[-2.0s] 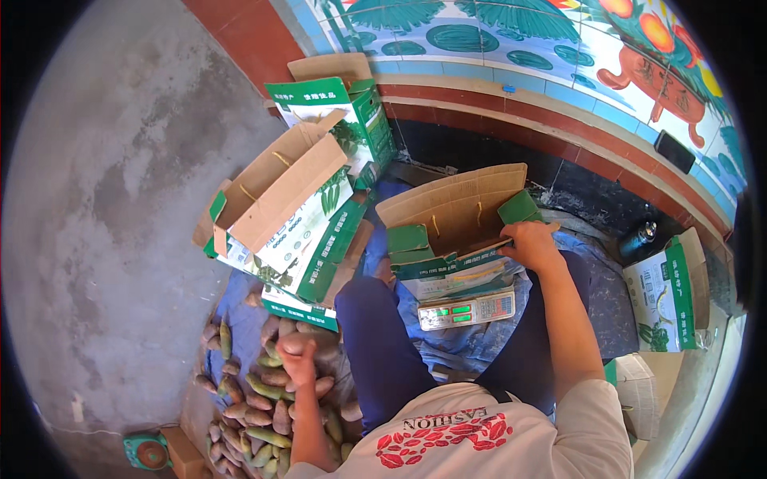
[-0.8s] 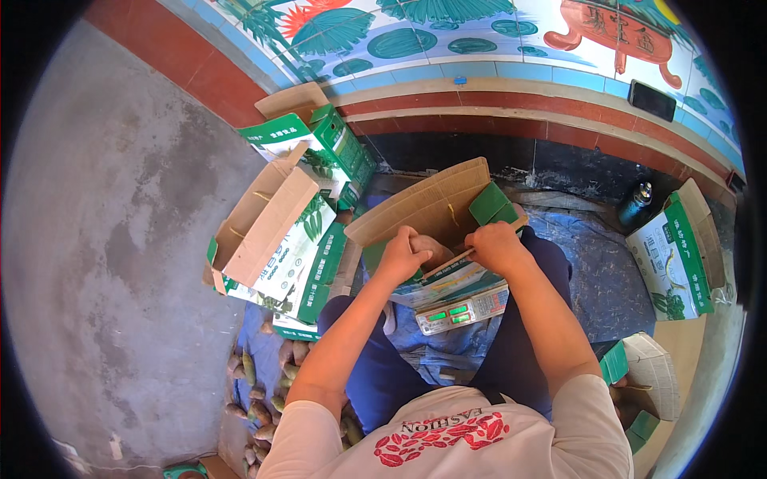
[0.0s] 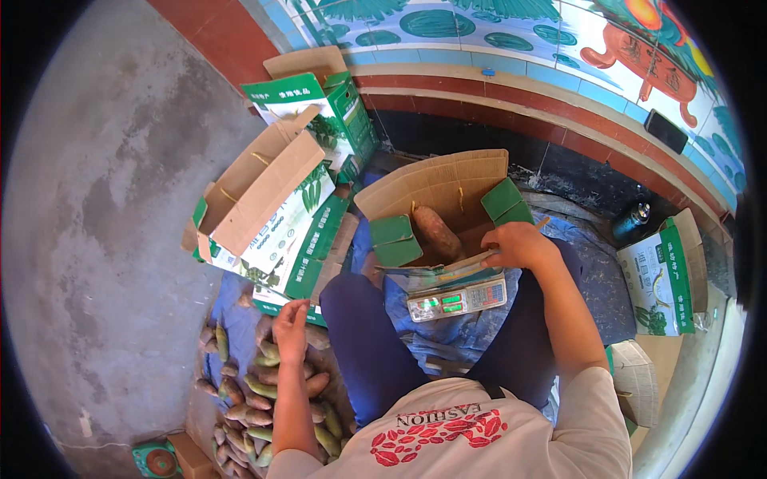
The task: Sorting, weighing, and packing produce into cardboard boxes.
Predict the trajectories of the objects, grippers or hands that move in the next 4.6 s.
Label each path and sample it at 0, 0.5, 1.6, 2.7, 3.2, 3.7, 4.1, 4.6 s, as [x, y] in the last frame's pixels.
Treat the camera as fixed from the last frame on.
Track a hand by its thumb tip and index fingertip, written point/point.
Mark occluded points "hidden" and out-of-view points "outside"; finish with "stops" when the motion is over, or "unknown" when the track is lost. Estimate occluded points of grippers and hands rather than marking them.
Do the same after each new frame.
reddish-brown sweet potato: [437, 234] [438, 234] hidden [460, 231] stops
left hand: [306, 307]/[309, 302] [349, 373]/[347, 372] [394, 428]/[379, 417] [390, 421]/[378, 408] [371, 385]/[354, 375] [368, 381]/[360, 373] [362, 380]/[360, 378] [316, 349]/[300, 344]
right hand: [488, 262]/[492, 250] [437, 217]/[443, 206] [443, 244]/[447, 233] [501, 249]/[500, 244] [495, 249]/[490, 243] stops

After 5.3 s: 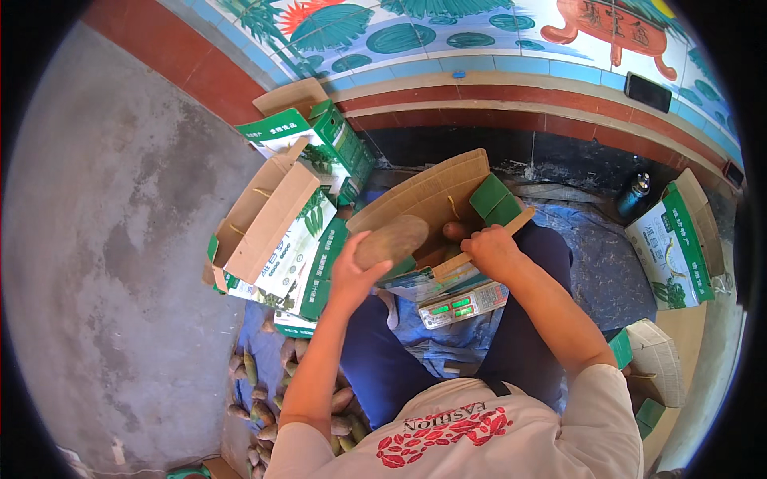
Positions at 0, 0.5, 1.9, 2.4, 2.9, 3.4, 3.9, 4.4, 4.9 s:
large tan sweet potato: [392, 242] [449, 237] hidden hidden hidden hidden hidden hidden hidden
long brown sweet potato: [333, 424] [333, 424] [333, 424] [333, 424] [333, 424] [333, 424] [336, 430] [343, 430] [355, 428]
left hand: [391, 265]/[371, 234] [397, 250]/[394, 234] [406, 437]/[403, 430] [407, 420]/[398, 412] [355, 400]/[334, 394] [389, 424]/[378, 414] [355, 428]/[334, 422] [347, 425]/[327, 423] [347, 421]/[330, 418]
right hand: [477, 254]/[475, 253] [477, 259]/[475, 257] [484, 251]/[478, 242] [490, 249]/[485, 240] [483, 247]/[476, 239] [486, 246]/[478, 237] [481, 245]/[472, 235] [485, 244]/[475, 234] [492, 241]/[481, 230]

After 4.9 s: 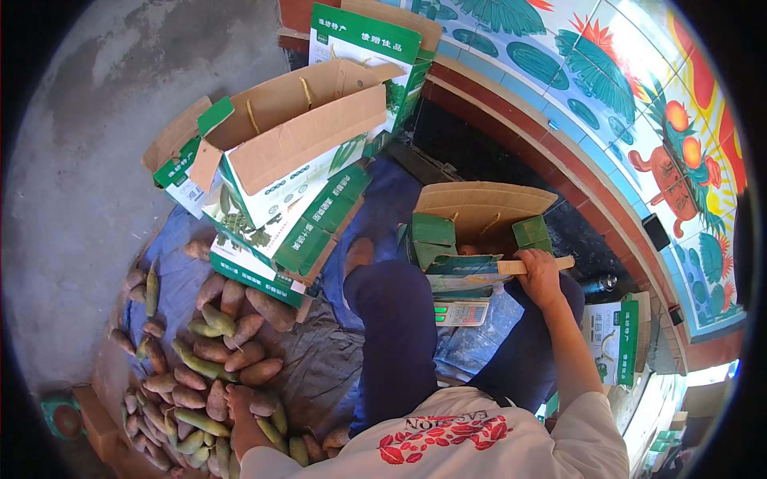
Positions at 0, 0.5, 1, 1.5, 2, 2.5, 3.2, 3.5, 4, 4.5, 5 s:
long brown sweet potato: [260, 402] [287, 418] [290, 417] [299, 379] hidden hidden [277, 323] [289, 264] [462, 230] [478, 252] [472, 248]
left hand: [254, 393]/[231, 383] [292, 403]/[263, 392] [300, 412]/[280, 392] [310, 377]/[285, 360] [325, 372]/[309, 360] [313, 364]/[305, 359] [282, 330]/[257, 325] [283, 280]/[256, 267] [443, 242]/[425, 207] [472, 262]/[462, 233] [468, 260]/[458, 230]
right hand: [522, 271]/[521, 257] [521, 270]/[520, 256] [516, 271]/[518, 258] [513, 273]/[515, 259] [513, 275]/[516, 262] [511, 277]/[513, 266] [507, 281]/[509, 274] [505, 281]/[506, 274] [506, 278]/[501, 265] [504, 279]/[501, 271] [504, 279]/[501, 273]

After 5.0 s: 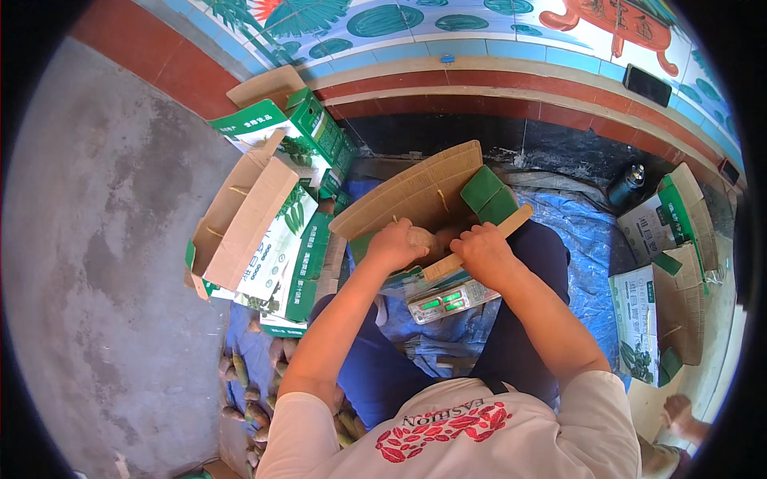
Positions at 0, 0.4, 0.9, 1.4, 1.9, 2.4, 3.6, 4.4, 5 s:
open green and white cardboard box: [427, 220] [421, 218] [421, 222] [415, 229] stops
left hand: [427, 252]/[410, 227] [404, 237]/[398, 217] [316, 279]/[312, 268] [341, 354]/[338, 351] [389, 392]/[382, 387] [380, 391]/[369, 386] [377, 380]/[358, 368] unknown
right hand: [468, 255]/[463, 250] [468, 255]/[465, 252] [472, 257]/[467, 254] [451, 265]/[454, 242] [455, 240]/[462, 234] [455, 237]/[463, 232] [462, 234]/[469, 233] [456, 237]/[463, 234] [454, 238]/[462, 234]

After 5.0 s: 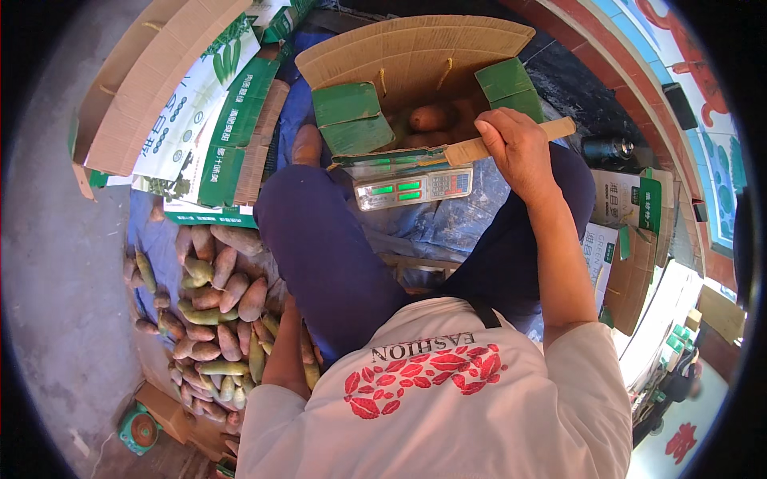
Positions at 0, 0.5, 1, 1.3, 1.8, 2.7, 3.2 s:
open green and white cardboard box: [419, 98] [427, 103] [432, 103] [440, 100] [450, 100] [448, 98] [446, 108]
greenish-brown sweet potato: hidden hidden hidden [221, 260] [375, 90] [434, 126] [434, 126]
left hand: [306, 292]/[294, 286] [296, 287]/[282, 280] [301, 276]/[282, 269] [233, 275]/[197, 272] [356, 123]/[331, 39] [368, 108]/[372, 75] [235, 219]/[228, 209]
right hand: [481, 126]/[488, 124] [479, 128]/[487, 127] [478, 135]/[484, 131] [480, 137]/[487, 137] [475, 142]/[481, 140] [476, 139]/[482, 138] [491, 128]/[495, 123]

